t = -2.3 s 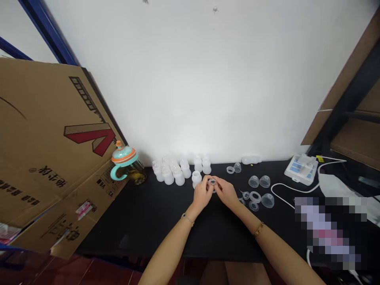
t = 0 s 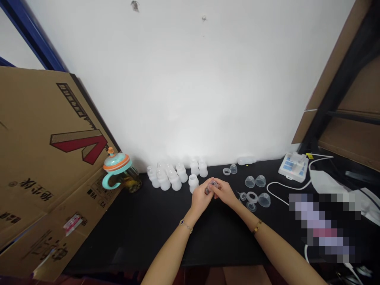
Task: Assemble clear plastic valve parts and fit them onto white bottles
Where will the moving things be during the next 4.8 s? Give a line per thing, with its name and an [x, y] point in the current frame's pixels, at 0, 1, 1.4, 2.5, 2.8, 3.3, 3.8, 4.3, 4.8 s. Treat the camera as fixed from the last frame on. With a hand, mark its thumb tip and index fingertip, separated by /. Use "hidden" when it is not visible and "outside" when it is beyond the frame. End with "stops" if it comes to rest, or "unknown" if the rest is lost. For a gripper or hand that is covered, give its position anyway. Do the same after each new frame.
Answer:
clear plastic valve assembly: [213, 184] [212, 186] [212, 185] [217, 179] [218, 179] [220, 179] stops
white plastic bottle: [194, 183] [194, 183] [194, 183] [194, 183] [194, 183] [193, 183] [193, 182] [208, 191] [211, 197]
left hand: [211, 188]/[213, 178] [213, 190]/[214, 177] [212, 189]/[214, 177] [215, 190]/[212, 175] [208, 184]/[205, 174] [200, 181]/[188, 168] [198, 181]/[189, 172] [214, 185]/[209, 177] [219, 190]/[217, 186]
right hand: [209, 185]/[209, 186] [213, 182]/[209, 185] [213, 186]/[209, 185] [217, 177]/[214, 175] [220, 176]/[216, 174] [221, 177]/[217, 174] [220, 178]/[217, 174] stops

